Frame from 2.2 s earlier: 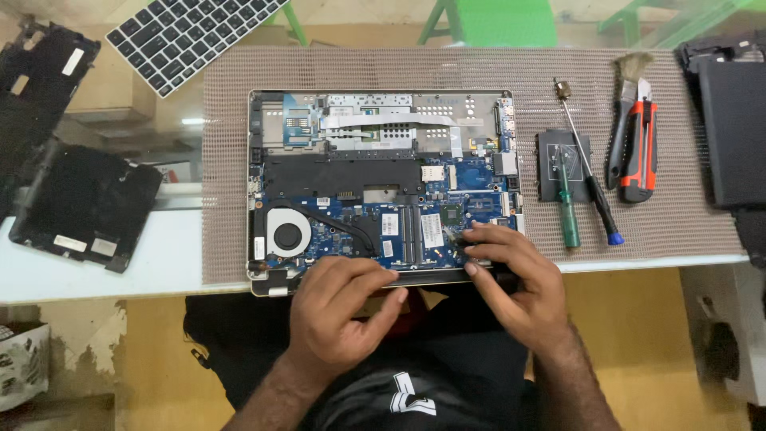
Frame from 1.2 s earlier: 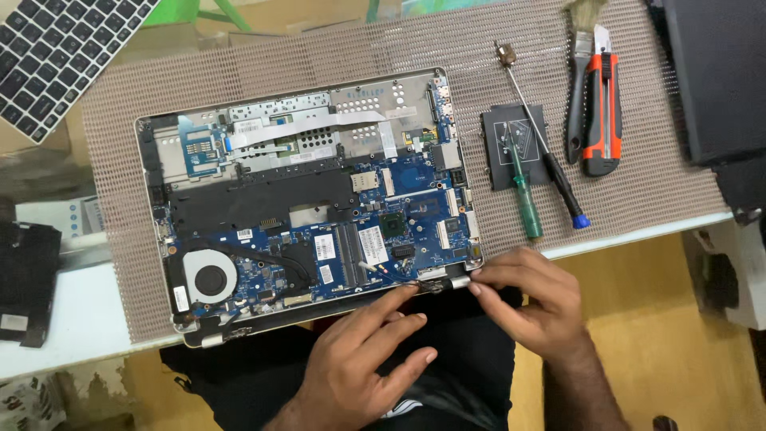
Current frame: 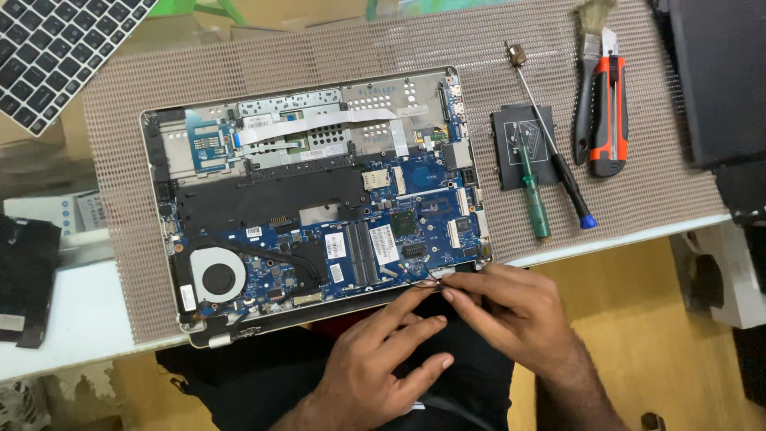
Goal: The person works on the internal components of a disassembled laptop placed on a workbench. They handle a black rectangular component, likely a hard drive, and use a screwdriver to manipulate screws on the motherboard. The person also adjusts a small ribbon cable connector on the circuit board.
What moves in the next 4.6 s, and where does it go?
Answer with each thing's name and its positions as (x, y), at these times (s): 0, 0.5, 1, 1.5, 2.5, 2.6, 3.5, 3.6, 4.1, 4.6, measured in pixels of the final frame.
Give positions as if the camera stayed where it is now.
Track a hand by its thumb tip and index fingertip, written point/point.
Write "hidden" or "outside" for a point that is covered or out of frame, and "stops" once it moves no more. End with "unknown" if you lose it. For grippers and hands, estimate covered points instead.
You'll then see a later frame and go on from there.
thin antenna wires: (427, 277) (420, 275) (425, 275) (412, 279) (435, 280) (430, 274) (424, 273) (418, 272) (422, 275) (424, 276)
left hand: (451, 357)/(441, 322) (433, 356)/(424, 319) (444, 360)/(436, 328) (426, 359)/(416, 324) (452, 359)/(441, 308) (456, 355)/(445, 304) (429, 369)/(398, 291) (426, 369)/(386, 289) (440, 372)/(413, 293) (428, 384)/(422, 329)
right hand: (449, 296)/(447, 278) (442, 289)/(442, 279) (455, 273)/(458, 268) (439, 271)/(435, 260) (463, 308)/(465, 285) (457, 308)/(459, 279) (436, 309)/(440, 271) (430, 316)/(433, 275) (429, 328)/(434, 285) (430, 315)/(440, 265)

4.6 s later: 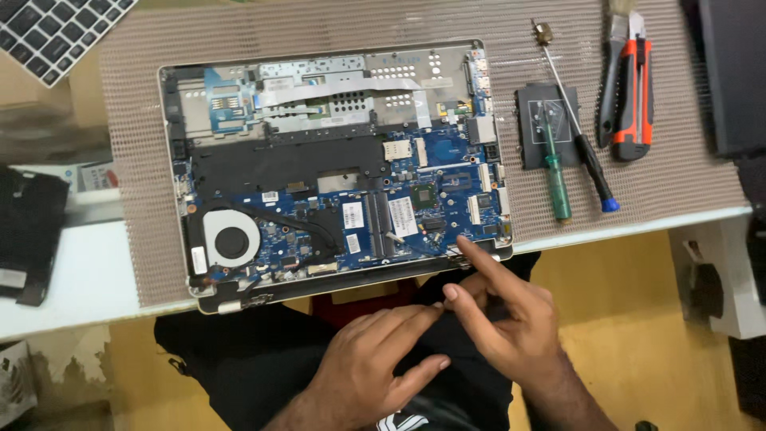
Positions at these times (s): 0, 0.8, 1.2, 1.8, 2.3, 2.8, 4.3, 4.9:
thin antenna wires: (445, 250) (429, 262) (441, 251) stops
left hand: (445, 362)/(440, 306) (410, 359)/(433, 351) (425, 367)/(433, 352) (266, 425)/(280, 368) (225, 320)/(184, 281) (231, 329)/(174, 273) (218, 241)/(182, 203) (126, 281)/(144, 214)
right hand: (450, 291)/(463, 239) (446, 275)/(446, 259) (451, 276)/(452, 251) (553, 251)/(549, 236) (503, 268)/(514, 229) (492, 272)/(510, 228) stops

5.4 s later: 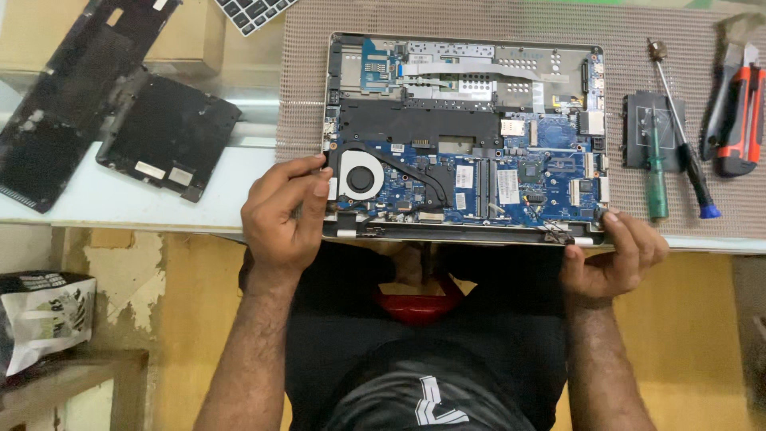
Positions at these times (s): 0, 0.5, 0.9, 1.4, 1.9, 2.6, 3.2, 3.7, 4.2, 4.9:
left hand: (322, 182)/(331, 173) (313, 216)/(320, 188) (304, 244)/(278, 216) (303, 248)/(278, 220) (304, 246)/(281, 219) (305, 248)/(288, 221) stops
right hand: (574, 251)/(608, 218) (580, 250)/(612, 217) (593, 255)/(614, 222) (587, 258)/(609, 226) (590, 257)/(613, 224) (588, 255)/(613, 220) (586, 256)/(623, 220) stops

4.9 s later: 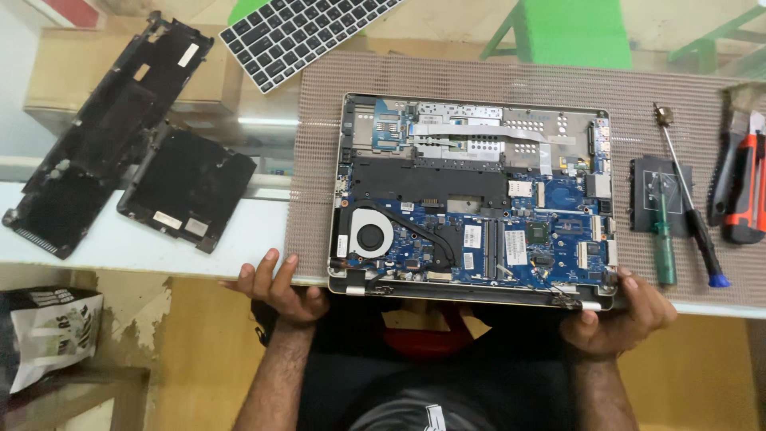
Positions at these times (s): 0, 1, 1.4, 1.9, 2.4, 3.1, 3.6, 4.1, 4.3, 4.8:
black screwdriver with blue cap: (689, 201) (689, 201) (703, 203) (745, 204) (719, 204) stops
green-handled screwdriver: (663, 237) (663, 237) (663, 237) (663, 237) (676, 233) outside outside outside outside outside
left hand: (312, 292)/(294, 263) (309, 294)/(285, 264) (309, 292)/(287, 260) (331, 294)/(301, 263) (337, 296)/(317, 271) (319, 292)/(295, 262) (313, 288)/(292, 261) (320, 289)/(296, 261) stops
right hand: (591, 315)/(628, 281) (720, 276)/(723, 263) (720, 242)/(732, 229) (746, 239)/(761, 225) (674, 254)/(691, 237) outside outside outside outside (696, 204)/(707, 198)

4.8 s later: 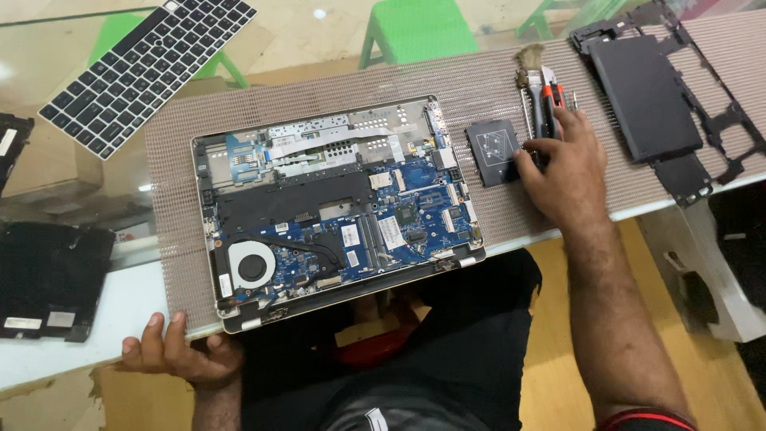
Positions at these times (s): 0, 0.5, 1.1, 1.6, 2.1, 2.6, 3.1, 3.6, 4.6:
black square cover with white diagram: (496, 152) (494, 152) (494, 149) (506, 151) (525, 137) (472, 148) (403, 190) (379, 197) (248, 167)
left hand: (211, 341)/(180, 321) (211, 342)/(181, 321) (208, 346)/(178, 325) (207, 346)/(177, 327) (207, 346)/(177, 324) (157, 351)/(153, 334) (143, 303)/(156, 304) (179, 286)/(181, 291) (185, 288)/(181, 291)
right hand: (514, 157)/(523, 149) (515, 152)/(523, 150) (516, 147)/(522, 146) (529, 145)/(529, 142) (556, 135)/(560, 132) (506, 144)/(511, 136) (442, 185)/(445, 174) (420, 192)/(423, 180) (282, 165)/(282, 153)

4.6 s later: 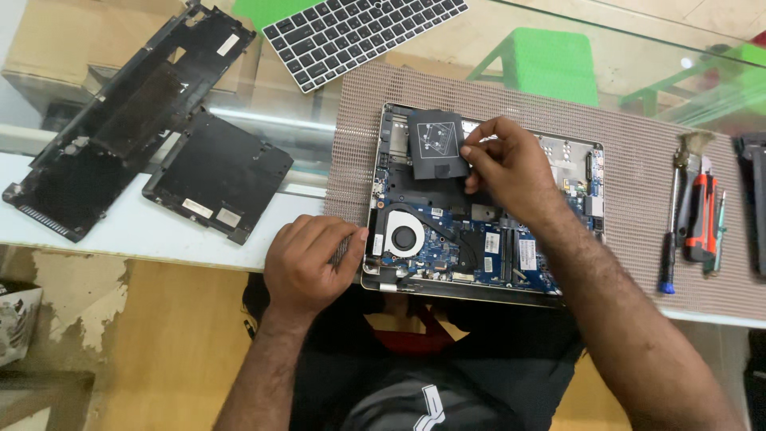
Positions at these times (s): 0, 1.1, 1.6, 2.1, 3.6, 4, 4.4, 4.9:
black square cover with white diagram: (438, 144) (426, 137) (428, 137) (505, 92) (452, 141) (421, 133) (416, 134) (431, 130)
right hand: (465, 153)/(467, 142) (444, 176)/(446, 149) (447, 169)/(453, 147) (521, 140)/(531, 121) (474, 178)/(480, 159) (439, 169)/(450, 150) (431, 170)/(440, 149) (447, 162)/(455, 144)

